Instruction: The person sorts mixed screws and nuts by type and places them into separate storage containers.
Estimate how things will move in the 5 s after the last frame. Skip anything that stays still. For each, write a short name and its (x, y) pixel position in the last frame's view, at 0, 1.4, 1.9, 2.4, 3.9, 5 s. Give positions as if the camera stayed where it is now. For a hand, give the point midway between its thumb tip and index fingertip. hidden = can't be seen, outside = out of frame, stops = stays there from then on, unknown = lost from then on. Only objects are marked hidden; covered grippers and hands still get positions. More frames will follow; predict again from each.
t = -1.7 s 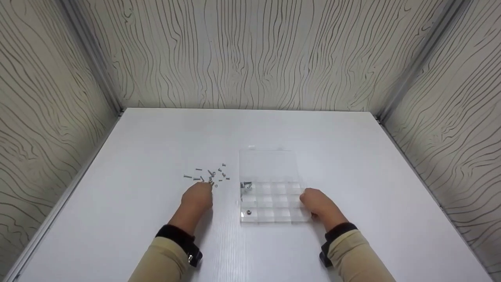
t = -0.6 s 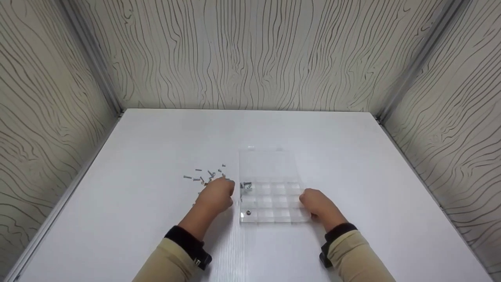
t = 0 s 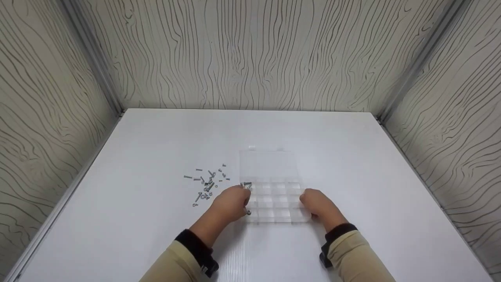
left hand: (252, 214) (221, 187) (217, 189) (219, 193) (232, 188) (218, 192)

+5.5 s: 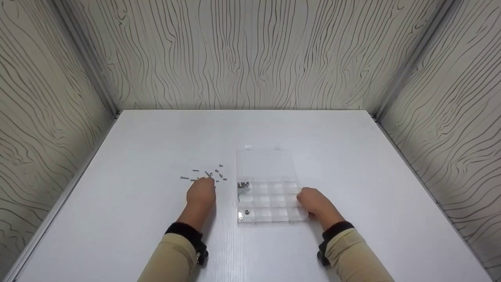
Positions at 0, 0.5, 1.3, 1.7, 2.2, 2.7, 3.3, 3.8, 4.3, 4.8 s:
left hand: (218, 191) (219, 193) (237, 200) (248, 211) (247, 210) (215, 194) (212, 199) (217, 204) (237, 204) (250, 209)

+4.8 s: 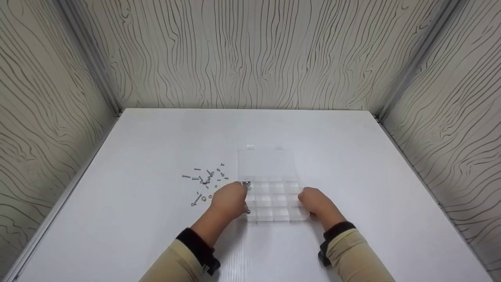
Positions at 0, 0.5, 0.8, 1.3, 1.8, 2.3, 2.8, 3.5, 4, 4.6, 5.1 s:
left hand: (251, 209) (252, 211) (240, 195) (223, 193) (221, 194) (232, 194) (247, 198) (243, 196) (221, 195) (219, 193) (223, 193)

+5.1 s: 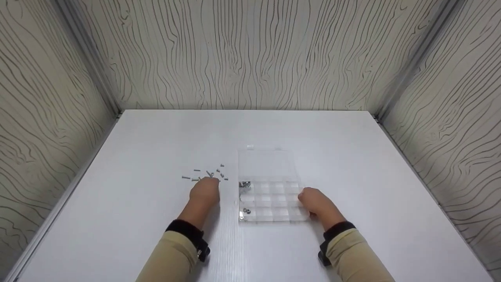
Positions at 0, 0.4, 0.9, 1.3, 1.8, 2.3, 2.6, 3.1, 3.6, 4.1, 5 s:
left hand: (223, 194) (241, 200) (254, 208) (254, 213) (242, 201) (225, 190) (224, 192) (220, 190) (221, 189) (222, 192) (243, 201)

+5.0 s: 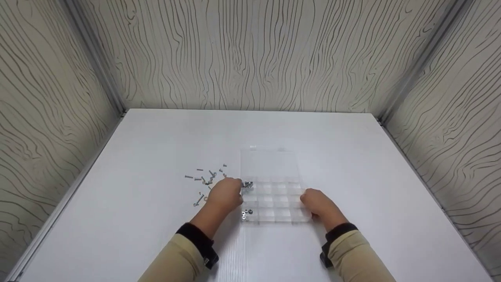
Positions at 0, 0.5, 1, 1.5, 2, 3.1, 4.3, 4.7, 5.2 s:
left hand: (245, 201) (255, 214) (250, 207) (225, 196) (223, 201) (223, 197) (225, 212) (224, 203) (219, 211)

